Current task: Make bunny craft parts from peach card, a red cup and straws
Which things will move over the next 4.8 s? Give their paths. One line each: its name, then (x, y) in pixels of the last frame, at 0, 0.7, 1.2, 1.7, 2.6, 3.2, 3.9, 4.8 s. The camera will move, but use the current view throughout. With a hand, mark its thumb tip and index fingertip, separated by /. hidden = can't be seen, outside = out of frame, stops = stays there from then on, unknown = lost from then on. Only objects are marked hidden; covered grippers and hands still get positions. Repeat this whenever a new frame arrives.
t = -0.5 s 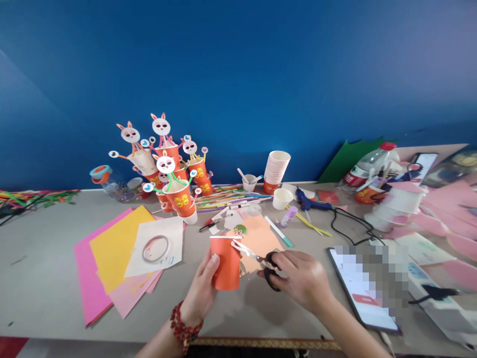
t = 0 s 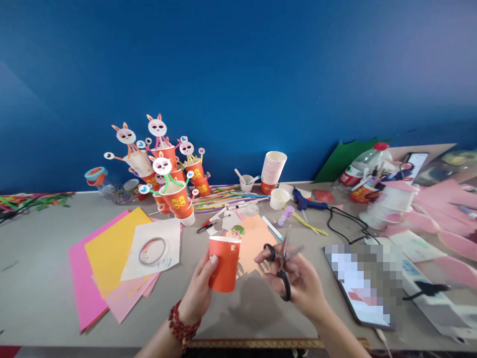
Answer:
red paper cup: (224, 264) (228, 268) (228, 274) (236, 266) (228, 255) (214, 254) (229, 248) (224, 251)
black-handled scissors: (282, 262) (248, 284) (264, 255) (264, 255) (269, 265) (263, 267) (268, 270) (299, 262)
left hand: (216, 254)/(225, 244) (224, 255)/(237, 253) (221, 254)/(247, 267) (241, 275)/(236, 244) (222, 249)/(231, 237) (202, 238)/(229, 236) (232, 260)/(223, 228) (222, 260)/(222, 230)
right hand: (263, 271)/(265, 259) (261, 277)/(248, 271) (252, 267)/(253, 251) (253, 264)/(258, 255) (261, 273)/(263, 273) (254, 279)/(263, 280) (262, 283)/(268, 282) (299, 269)/(306, 275)

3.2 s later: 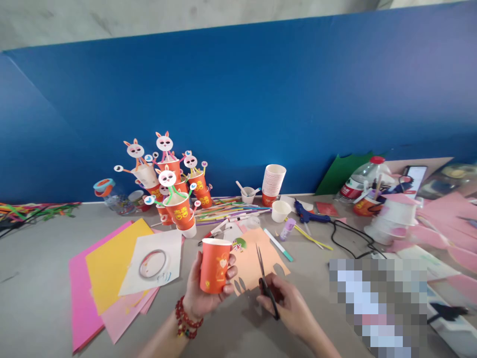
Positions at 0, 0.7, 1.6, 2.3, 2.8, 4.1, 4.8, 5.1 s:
red paper cup: (215, 266) (230, 259) (225, 262) (224, 261) (226, 264) (235, 268) (237, 315) (234, 324)
black-handled scissors: (265, 281) (271, 285) (303, 277) (306, 276) (295, 283) (267, 310) (262, 283) (261, 277)
left hand: (203, 249)/(229, 248) (233, 272)/(224, 239) (222, 272)/(223, 241) (222, 270)/(221, 242) (221, 262)/(216, 236) (236, 276)/(231, 275) (228, 307)/(250, 273) (227, 314)/(256, 284)
right hand: (255, 295)/(265, 296) (264, 299)/(271, 298) (303, 285)/(311, 292) (305, 277)/(310, 280) (294, 287)/(297, 266) outside/(260, 283) (281, 295)/(265, 275) (270, 273)/(280, 278)

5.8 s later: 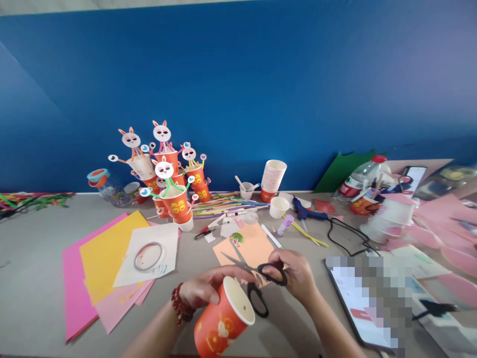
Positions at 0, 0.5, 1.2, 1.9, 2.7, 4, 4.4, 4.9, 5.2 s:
red paper cup: (224, 319) (241, 325) (238, 282) (237, 282) (233, 277) (233, 271) (229, 261) (232, 262) (233, 262)
black-handled scissors: (253, 271) (256, 275) (281, 282) (267, 272) (274, 263) (266, 275) (275, 287) (265, 287) (264, 284)
left hand: (218, 306)/(252, 281) (243, 331)/(261, 286) (234, 286)/(235, 259) (235, 273)/(237, 273) (223, 270)/(223, 274) (229, 273)/(230, 277) (222, 268)/(227, 272) (225, 274)/(233, 278) (228, 273)/(233, 276)
right hand: (264, 269)/(274, 275) (251, 266)/(239, 263) (265, 273)/(262, 268) (251, 268)/(249, 264) (260, 258)/(258, 251) (248, 271)/(251, 259) (259, 272)/(254, 269) (250, 272)/(241, 263) (246, 269)/(242, 265)

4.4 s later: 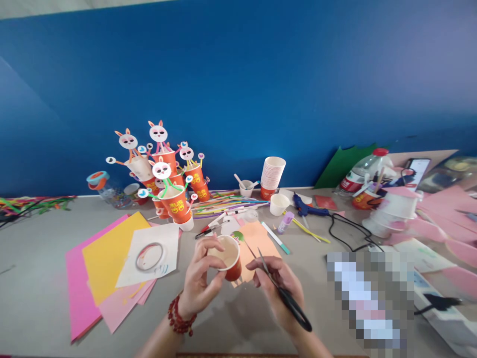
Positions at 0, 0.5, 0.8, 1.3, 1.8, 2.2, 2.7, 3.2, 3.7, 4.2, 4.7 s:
red paper cup: (228, 260) (231, 260) (232, 260) (231, 261) (230, 261) (231, 259) (227, 252) (223, 248) (212, 246) (215, 259) (210, 248)
black-handled scissors: (274, 284) (264, 284) (263, 282) (259, 297) (257, 297) (256, 295) (256, 290) (253, 281) (254, 272) (256, 293) (252, 275)
left hand: (221, 266)/(226, 271) (224, 272)/(232, 276) (227, 271)/(232, 274) (225, 261)/(227, 266) (223, 258)/(227, 264) (223, 257)/(228, 263) (224, 260)/(228, 264) (219, 260)/(224, 257) (216, 261)/(227, 256) (217, 263)/(222, 266) (214, 262)/(224, 259)
right hand: (258, 270)/(253, 267) (249, 270)/(240, 261) (245, 267)/(241, 263) (247, 285)/(241, 288) (247, 284)/(243, 289) (247, 282)/(242, 290) (249, 277)/(241, 274) (245, 272)/(231, 265) (248, 259)/(235, 258) (238, 280)/(226, 278) (244, 263)/(231, 262)

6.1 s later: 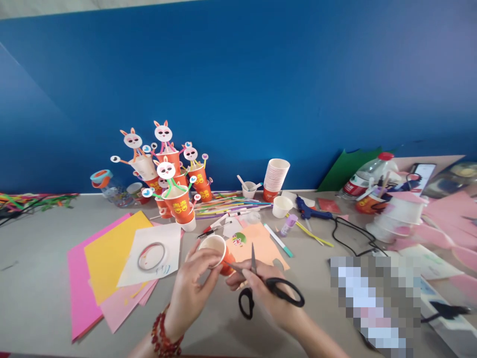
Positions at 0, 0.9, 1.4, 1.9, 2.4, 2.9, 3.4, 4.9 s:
red paper cup: (217, 255) (214, 249) (215, 253) (217, 251) (222, 248) (234, 254) (239, 248) (221, 253)
black-handled scissors: (255, 277) (251, 281) (249, 282) (250, 280) (253, 275) (251, 282) (250, 280) (256, 293)
left hand: (218, 265)/(224, 264) (216, 266)/(226, 258) (216, 263)/(222, 259) (220, 264)/(230, 255) (222, 264)/(226, 266) (225, 269)/(227, 269) (224, 269)/(228, 267) (220, 260)/(219, 231)
right hand: (244, 269)/(230, 275) (242, 267)/(229, 267) (238, 273)/(225, 268) (239, 268)/(228, 259) (246, 262)/(242, 272) (240, 275)/(239, 283) (239, 269)/(238, 279) (241, 282)/(237, 295)

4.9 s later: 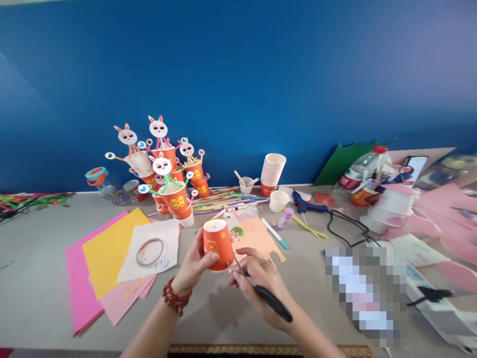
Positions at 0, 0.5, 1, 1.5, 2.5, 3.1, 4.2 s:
red paper cup: (218, 246) (214, 247) (215, 248) (215, 249) (221, 247) (221, 249) (222, 254)
black-handled scissors: (252, 282) (251, 271) (250, 277) (252, 272) (254, 286) (252, 271) (257, 263)
left hand: (218, 252)/(217, 225) (218, 263)/(215, 232) (221, 260)/(219, 233) (220, 263)/(220, 236) (222, 249)/(223, 230) (224, 255)/(220, 231) (211, 259)/(224, 235)
right hand: (238, 273)/(234, 284) (243, 259)/(243, 272) (240, 268)/(238, 274) (242, 262)/(240, 271) (237, 271)/(238, 281) (241, 261)/(243, 273) (248, 252)/(252, 264)

